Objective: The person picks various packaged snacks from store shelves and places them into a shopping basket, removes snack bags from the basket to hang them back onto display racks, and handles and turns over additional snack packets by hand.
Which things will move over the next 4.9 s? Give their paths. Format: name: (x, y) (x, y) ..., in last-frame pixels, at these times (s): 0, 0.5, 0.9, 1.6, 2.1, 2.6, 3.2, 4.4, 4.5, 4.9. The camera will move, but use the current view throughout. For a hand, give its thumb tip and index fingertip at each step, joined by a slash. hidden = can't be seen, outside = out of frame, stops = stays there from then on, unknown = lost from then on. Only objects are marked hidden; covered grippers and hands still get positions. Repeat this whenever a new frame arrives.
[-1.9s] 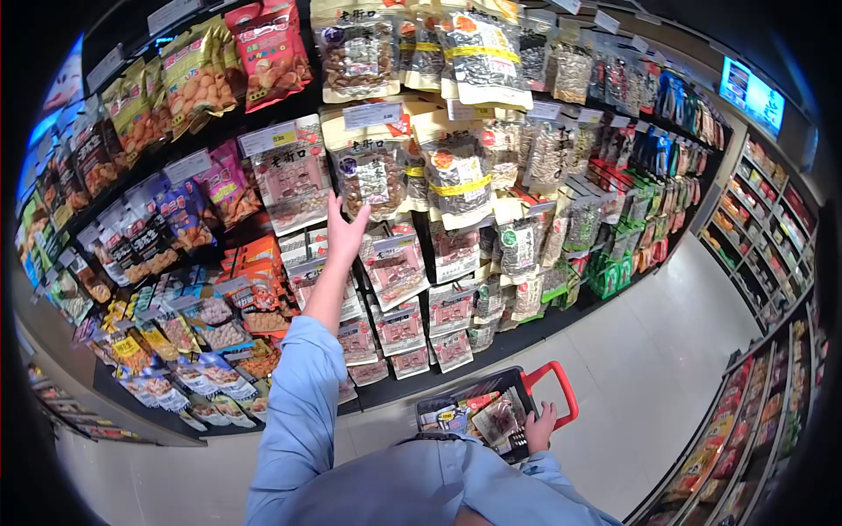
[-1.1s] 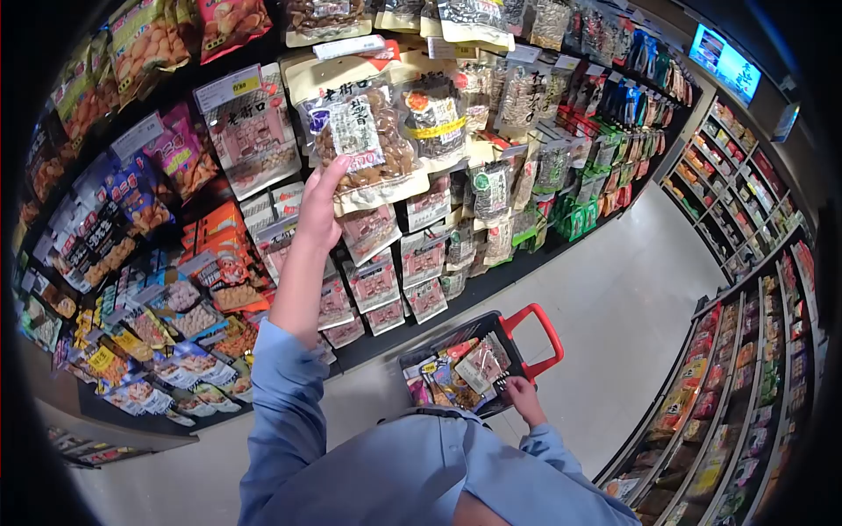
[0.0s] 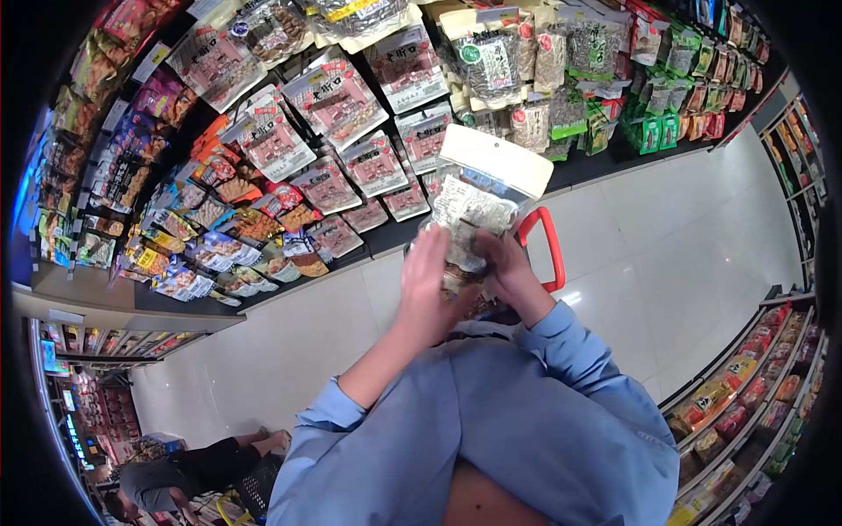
cream seed bag with purple round label: (476, 204) (447, 241) (484, 288) (452, 285) stops
pink and white seed bag: (500, 266) (500, 266) (500, 266) (500, 265) (494, 261) (486, 253) (490, 255) (403, 201) (395, 201) (372, 191)
left hand: (467, 289)/(441, 231) (450, 275)/(435, 256) (448, 327)/(446, 312) (402, 368)/(398, 363) (385, 375)/(380, 371) (406, 312)/(405, 303) (372, 383)/(367, 378) (365, 229)/(367, 214) (360, 238)/(354, 216) (379, 243)/(356, 225)
right hand: (468, 265)/(472, 229) (466, 254)/(467, 248) (487, 295)/(497, 286) (503, 274)/(511, 278) (506, 261)/(509, 264) (485, 241)/(480, 240) (473, 271)/(481, 274) (431, 226)/(427, 204) (426, 228)/(424, 198) (384, 262)/(399, 199)

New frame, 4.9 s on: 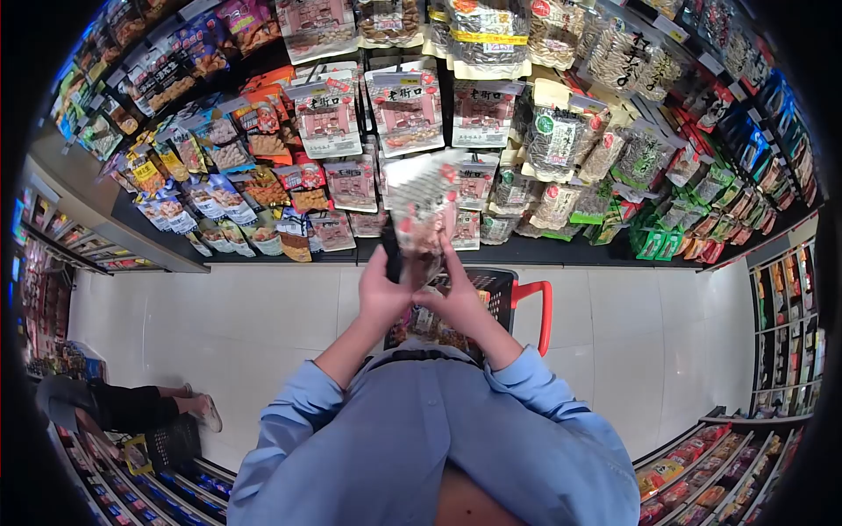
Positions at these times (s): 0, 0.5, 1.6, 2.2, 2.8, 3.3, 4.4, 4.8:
cream seed bag with purple round label: (428, 319) (428, 319) (428, 319) (428, 319) (428, 319) (428, 319) (420, 300) (438, 240)
pink and white seed bag: (421, 214) (461, 224) (401, 136) (413, 119) (408, 130) stops
left hand: (425, 271)/(407, 245) (424, 261)/(411, 214) (380, 137)/(378, 103) (401, 114)/(399, 86) (364, 226)/(369, 208) (309, 339)/(308, 336) (361, 337)/(356, 317) (412, 293)/(420, 276)
right hand: (418, 289)/(452, 236) (500, 242)/(485, 225) (410, 114)/(409, 113) (419, 96)/(418, 95) (440, 250)/(446, 248) (472, 342)/(474, 347) (443, 281)/(445, 282) (488, 227)/(495, 213)

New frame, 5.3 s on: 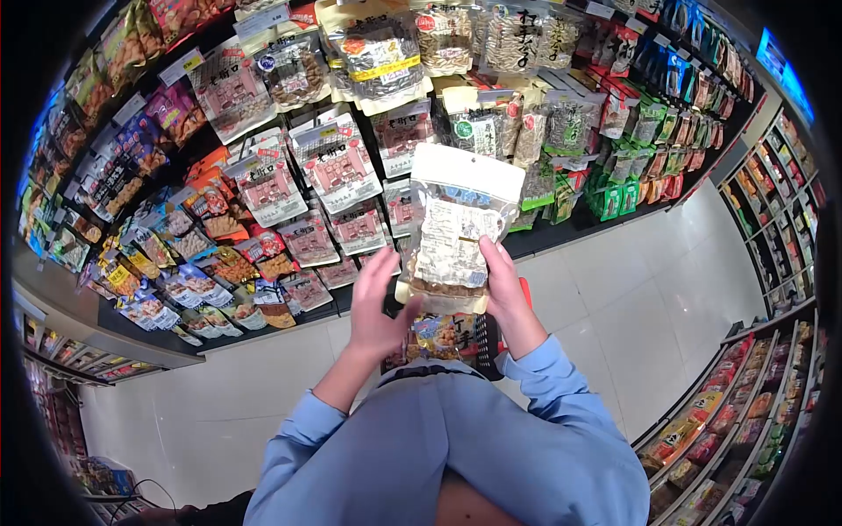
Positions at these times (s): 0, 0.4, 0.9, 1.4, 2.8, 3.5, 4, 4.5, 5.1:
cream seed bag with purple round label: (457, 230) (379, 244) (369, 193) (280, 151) hidden hidden hidden hidden (293, 74)
magenta peanut packet: (396, 318) (396, 318) (396, 318) (396, 318) (396, 318) (396, 318) (391, 317) (382, 245) (377, 193)
left hand: (416, 297)/(398, 256) (408, 288)/(397, 264) (364, 260)/(329, 229) (267, 190)/(240, 160) (302, 212)/(304, 195) (308, 372)/(309, 372) (301, 392)/(300, 392) (375, 294)/(374, 268) (390, 235)/(380, 210)
right hand: (481, 238)/(466, 226) (415, 273)/(429, 231) (386, 205)/(373, 192) (290, 132)/(285, 139) (391, 226)/(395, 224) (402, 323)/(407, 324) (397, 316)/(398, 321) (415, 245)/(410, 243) (444, 208)/(446, 185)

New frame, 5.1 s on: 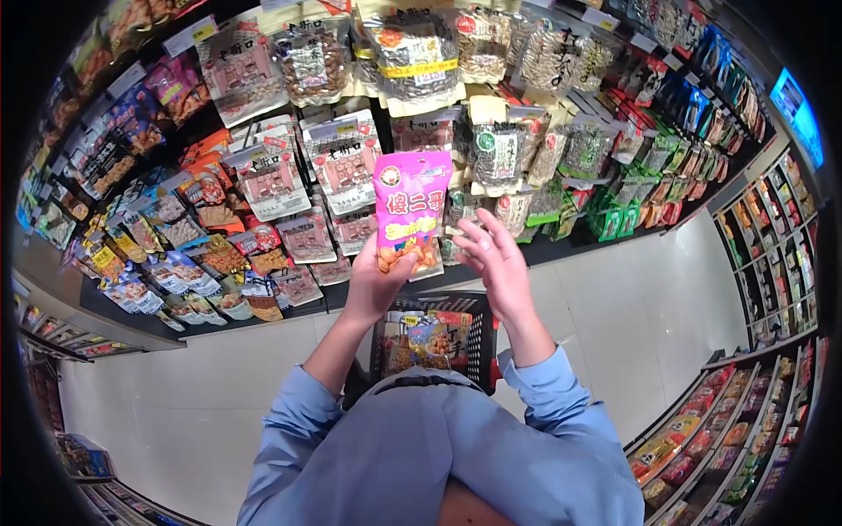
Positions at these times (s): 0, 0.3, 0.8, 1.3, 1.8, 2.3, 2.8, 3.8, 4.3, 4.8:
magenta peanut packet: (410, 214) (380, 182) (215, 171) (155, 140) (145, 95) (150, 94) (151, 96) (172, 99) stops
left hand: (415, 259)/(405, 229) (364, 268)/(328, 216) (231, 222)/(230, 197) (177, 176)/(150, 149) (145, 110)/(133, 90) (145, 109)/(131, 87) (142, 108)/(130, 91) (162, 141)/(155, 121) (296, 329)/(296, 319) (351, 378)/(347, 368)
right hand: (480, 238)/(480, 211) (378, 198)/(375, 179) (218, 183)/(243, 140) (158, 104)/(157, 109) (148, 84)/(146, 78) (145, 82)/(145, 81) (144, 81)/(143, 81) (175, 155)/(177, 146) (452, 378)/(458, 383) (439, 332)/(443, 333)

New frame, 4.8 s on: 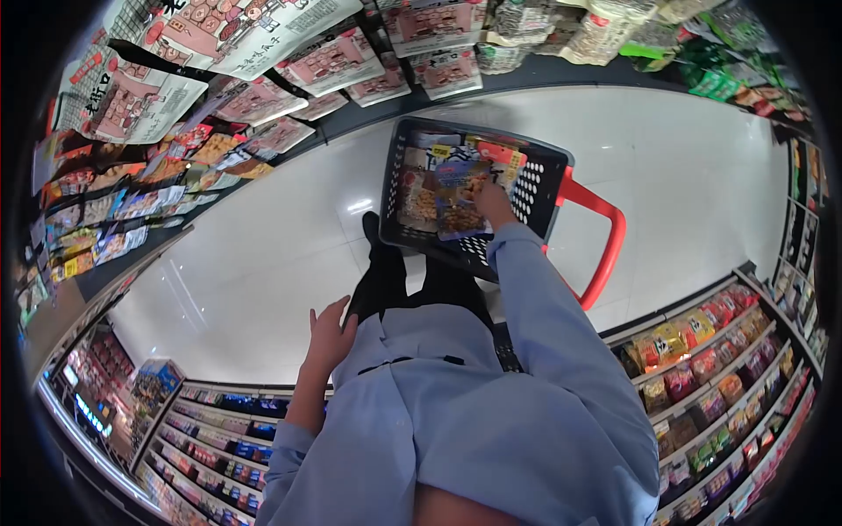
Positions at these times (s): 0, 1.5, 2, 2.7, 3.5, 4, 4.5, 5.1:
blue and gold Duocai peanut bag: (462, 197) (165, 323) (172, 305) (136, 350) (106, 316) (98, 262) (88, 269) (89, 279)
left hand: (352, 317)/(346, 297) (162, 352)/(183, 304) (231, 420)/(168, 380) (160, 418)/(154, 403) (125, 387)/(114, 372) (95, 335)/(93, 315) (83, 325)/(82, 315) (85, 330)/(71, 325)
right hand: (476, 191)/(481, 190) (216, 461)/(144, 359) (210, 425)/(163, 326) (143, 410)/(119, 374) (108, 399)/(85, 375) (76, 334)/(71, 320) (75, 322)/(67, 310) (74, 322)/(72, 313)

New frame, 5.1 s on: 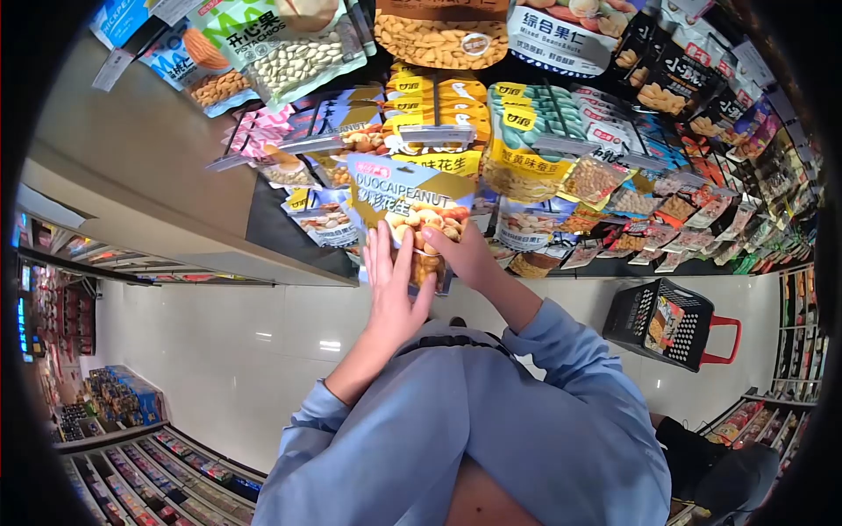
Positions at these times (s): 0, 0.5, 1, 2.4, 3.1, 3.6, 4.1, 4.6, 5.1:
blue and gold Duocai peanut bag: (410, 217) (330, 180) (327, 184) (336, 171) (364, 162) stops
black shopping basket with red handle: (660, 323) (660, 323) (660, 323) (660, 323) (660, 323) (664, 326) (664, 327) (656, 325) (621, 321)
left hand: (429, 275)/(408, 230) (350, 183)/(329, 150) (346, 194)/(327, 157) (352, 185)/(339, 148) (379, 360)/(371, 359) (475, 423)/(464, 421) (476, 459)/(464, 460) (484, 445)/(475, 445) (473, 448)/(465, 445)
right hand: (425, 233)/(419, 216) (354, 164)/(348, 162) (353, 169)/(355, 174) (370, 185)/(379, 188) (604, 348)/(606, 352) (636, 329)/(639, 329) (645, 316)/(653, 314) (634, 332)/(634, 331) (599, 335)/(610, 323)

